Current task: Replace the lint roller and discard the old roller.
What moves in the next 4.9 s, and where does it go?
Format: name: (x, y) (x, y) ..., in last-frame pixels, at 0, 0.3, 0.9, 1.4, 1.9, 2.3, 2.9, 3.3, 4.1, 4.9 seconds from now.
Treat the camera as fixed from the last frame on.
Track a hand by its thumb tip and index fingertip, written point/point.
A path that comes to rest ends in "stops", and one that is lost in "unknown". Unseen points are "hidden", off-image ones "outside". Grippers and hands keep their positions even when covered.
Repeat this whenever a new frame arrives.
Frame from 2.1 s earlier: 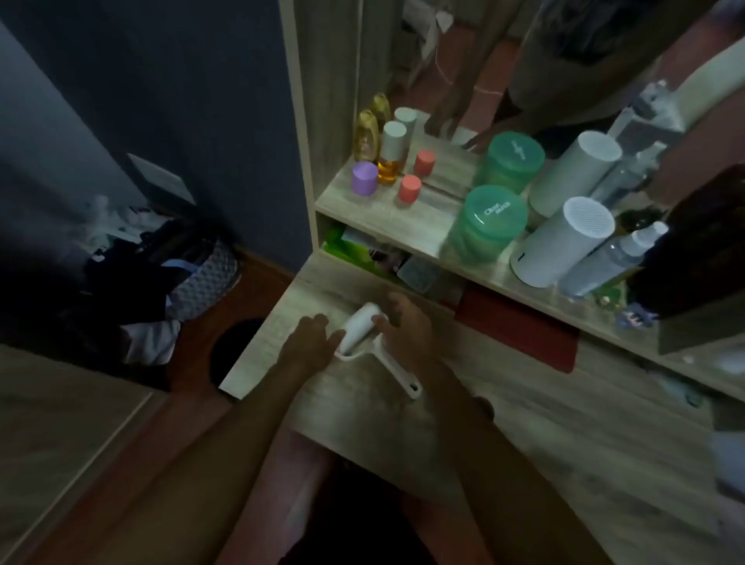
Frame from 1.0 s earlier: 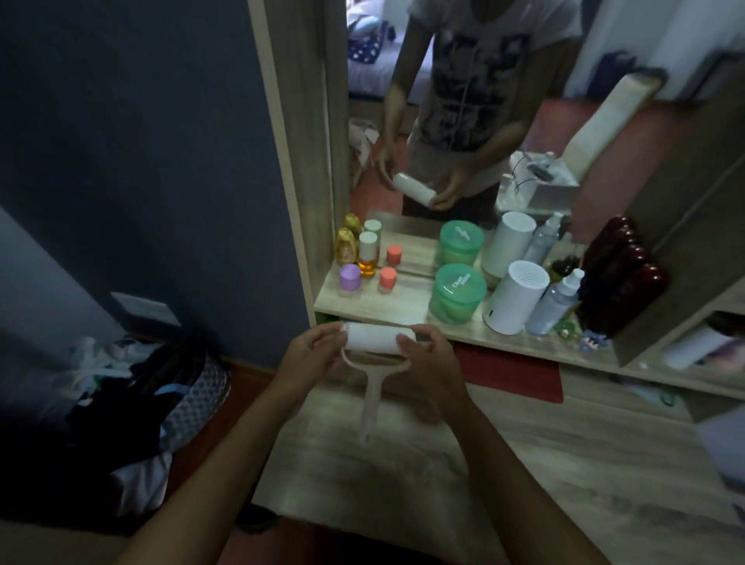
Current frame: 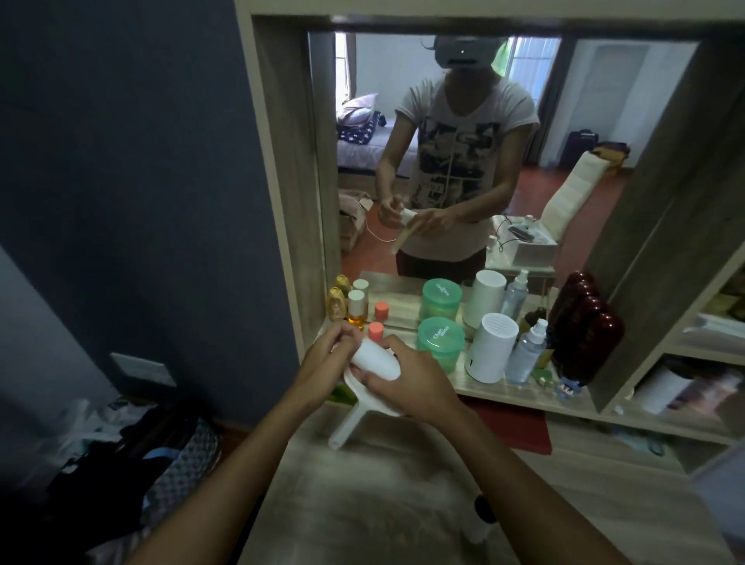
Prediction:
white lint roller handle: (362, 407) (355, 406) (349, 416) (361, 411) (353, 415) (351, 428) (369, 466) (365, 477) stops
white lint roll: (376, 360) (377, 361) (373, 375) (386, 376) (385, 384) (387, 396) (435, 397) (441, 424) (386, 435) (388, 448)
left hand: (357, 336)/(365, 342) (372, 328)/(364, 339) (365, 327)/(359, 352) (372, 330)/(377, 341) (378, 328)/(377, 352) (379, 344)/(382, 365) (335, 411)/(345, 427) (342, 440)/(340, 445) (364, 415)/(370, 427) (339, 429)/(349, 430)
right hand: (358, 371)/(376, 345) (360, 370)/(370, 353) (350, 366)/(352, 352) (369, 358)/(367, 358) (373, 365)/(372, 361) (381, 367)/(382, 353) (437, 373)/(417, 384) (443, 407)/(424, 410) (391, 426)/(372, 438) (412, 444)/(400, 457)

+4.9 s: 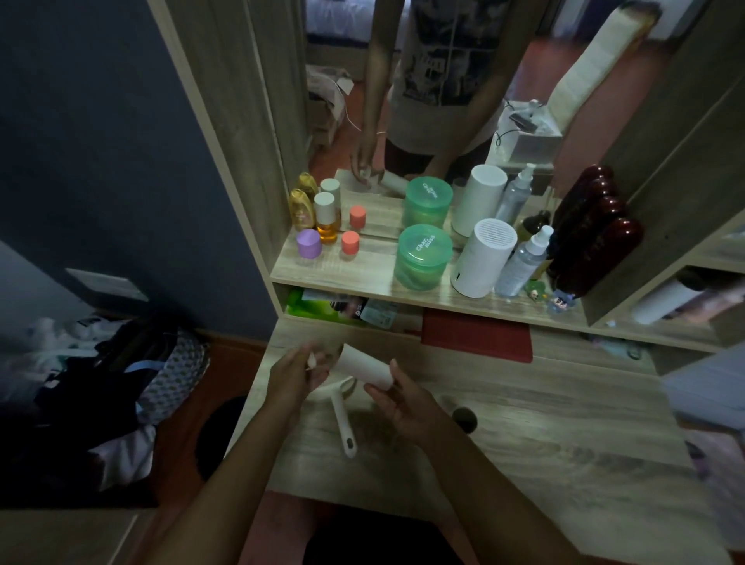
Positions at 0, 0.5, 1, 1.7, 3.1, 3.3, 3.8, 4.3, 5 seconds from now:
white lint roll: (364, 367) (353, 370) (344, 380) (342, 364) (64, 414) outside outside (133, 444) (195, 444)
round white end cap: (312, 361) (283, 396) (295, 417) stops
left hand: (310, 350)/(322, 350) (305, 394)/(281, 387) (339, 360)/(334, 351) (318, 356)/(316, 354) (139, 387)/(132, 381) (84, 403)/(91, 401) (68, 459)/(84, 440) (194, 473)/(204, 455) (221, 475)/(229, 452)
right hand: (389, 363)/(378, 374) (390, 366)/(379, 382) (381, 369)/(371, 386) (383, 381)/(386, 377) (233, 374)/(254, 336) (162, 388)/(192, 350) (115, 486)/(166, 447) (213, 480)/(243, 453) (235, 464)/(256, 439)

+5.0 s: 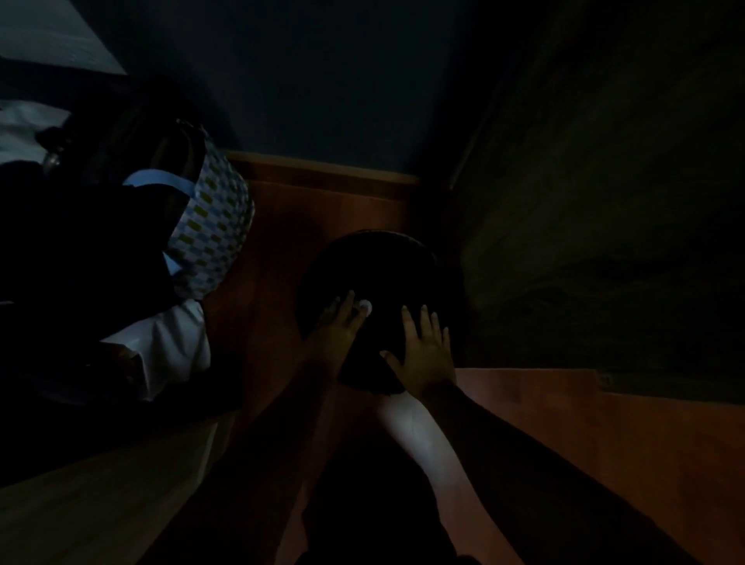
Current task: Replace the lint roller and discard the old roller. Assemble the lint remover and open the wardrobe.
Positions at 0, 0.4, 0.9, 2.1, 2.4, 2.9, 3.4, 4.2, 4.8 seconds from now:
left hand: (353, 362)/(354, 327) (342, 371)/(338, 308) (89, 148)/(56, 119) unknown
right hand: (384, 345)/(407, 304) (382, 347)/(406, 299) (287, 305)/(424, 120) unknown

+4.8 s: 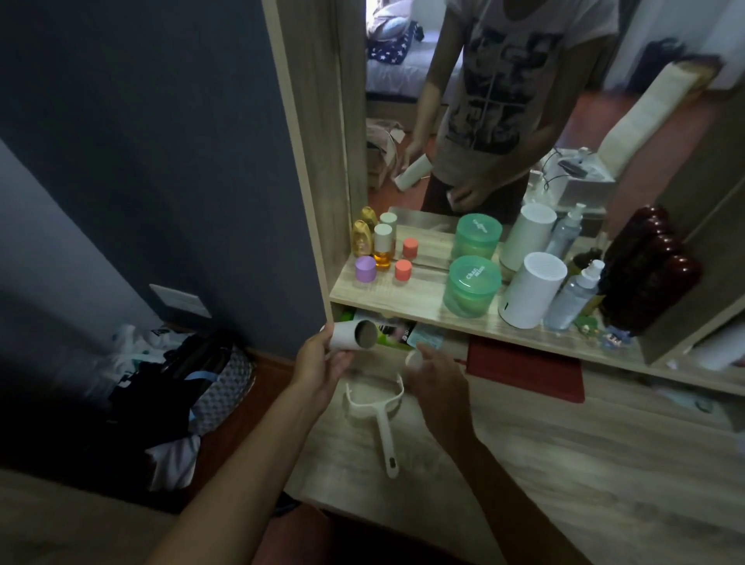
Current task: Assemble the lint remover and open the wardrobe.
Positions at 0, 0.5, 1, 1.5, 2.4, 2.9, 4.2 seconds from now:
white lint roller handle: (382, 416) (382, 416) (382, 416) (382, 416) (417, 377) (449, 386) (477, 379)
white lint roll: (349, 335) (359, 326) (344, 333) (336, 336) (388, 330) (418, 339) (439, 348)
round white end cap: (413, 360) (377, 329) (343, 335) (339, 352) (381, 364) hidden hidden
left hand: (331, 323)/(340, 327) (342, 312)/(350, 314) (339, 305)/(360, 315) (329, 308)/(339, 316) (384, 302)/(392, 297) (415, 311)/(426, 312) (446, 315)/(458, 293)
right hand: (409, 366)/(418, 351) (374, 339)/(380, 311) (359, 341)/(352, 313) (388, 382)/(415, 386) (445, 316)/(438, 293) (473, 321)/(461, 302) (471, 284)/(447, 307)

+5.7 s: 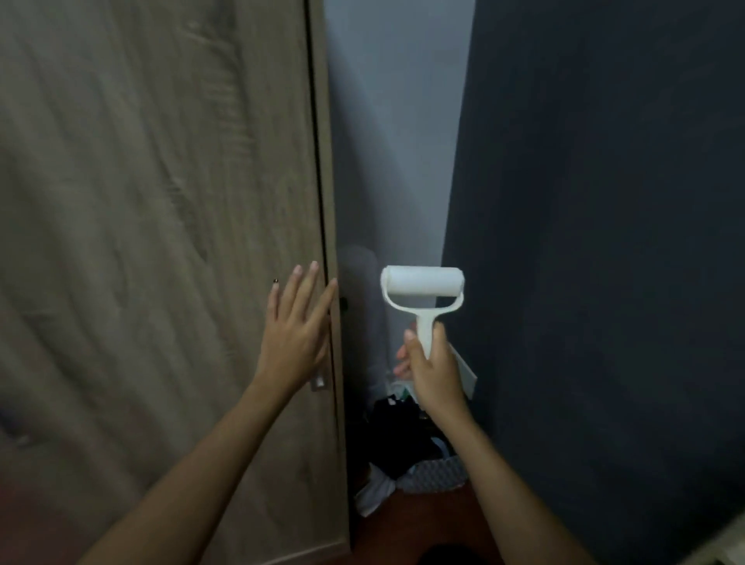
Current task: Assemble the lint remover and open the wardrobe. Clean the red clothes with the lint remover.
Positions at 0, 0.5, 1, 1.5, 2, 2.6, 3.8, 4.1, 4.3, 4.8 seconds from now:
white lint roller handle: (425, 319) (377, 317) (375, 318) (354, 317) (268, 302) (163, 291) (150, 277) (190, 249) (216, 243) (246, 233)
white lint roll: (423, 281) (371, 287) (370, 287) (345, 282) (252, 270) (141, 260) (139, 244) (187, 216) (214, 210) (240, 202)
wooden sliding wardrobe door: (163, 268) (185, 253) (196, 286) (125, 286) outside outside outside outside stops
left hand: (321, 319)/(329, 279) (314, 334)/(305, 290) (311, 352)/(306, 293) (275, 355)/(262, 299) (202, 340)/(160, 297) (80, 367)/(21, 319) outside (75, 283)/(18, 243) (125, 249)/(83, 204) (207, 243)/(161, 207)
right hand: (408, 334)/(409, 332) (365, 320)/(365, 322) (365, 320)/(365, 336) (340, 320)/(346, 340) (257, 314)/(268, 331) (152, 303)/(165, 321) (138, 287)/(142, 280) (181, 255)/(185, 253) (208, 248)/(211, 247) (233, 232)/(246, 236)

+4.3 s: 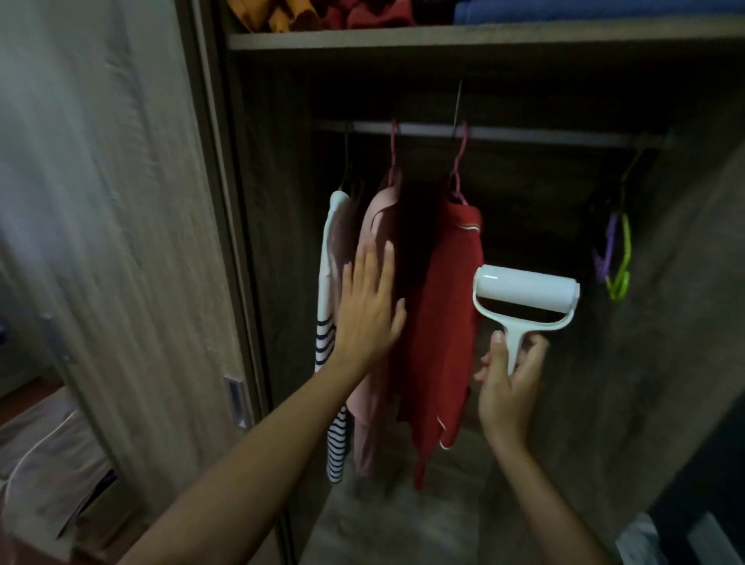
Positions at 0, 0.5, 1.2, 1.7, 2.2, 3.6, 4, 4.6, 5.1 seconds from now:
white lint roller handle: (514, 332) (555, 327) (477, 304) (386, 276) (382, 287) (350, 388) (343, 385) (336, 443) (403, 306)
white lint roll: (526, 289) (560, 283) (470, 266) (378, 243) (370, 257) (336, 363) (336, 358) (324, 430) (390, 277)
red polo shirt: (442, 332) (442, 332) (385, 338) (361, 331) (355, 321) (365, 300) (369, 299) (370, 304) (371, 308)
pink clothes hanger: (458, 190) (458, 190) (443, 180) (439, 176) (440, 177) (408, 224) (412, 228) (423, 203) (434, 181)
left hand: (401, 300)/(383, 246) (487, 317)/(449, 261) (294, 301)/(288, 292) (277, 271)/(252, 284) (290, 285)/(251, 306) (252, 308)/(245, 302) (252, 322)/(252, 316) unknown
right hand: (500, 334)/(506, 335) (547, 327)/(542, 325) (470, 308)/(471, 308) (379, 283)/(380, 286) (376, 291)/(373, 298) (348, 395)/(350, 391) (341, 396)/(345, 386) (336, 449)/(334, 435) (403, 317)/(410, 305)

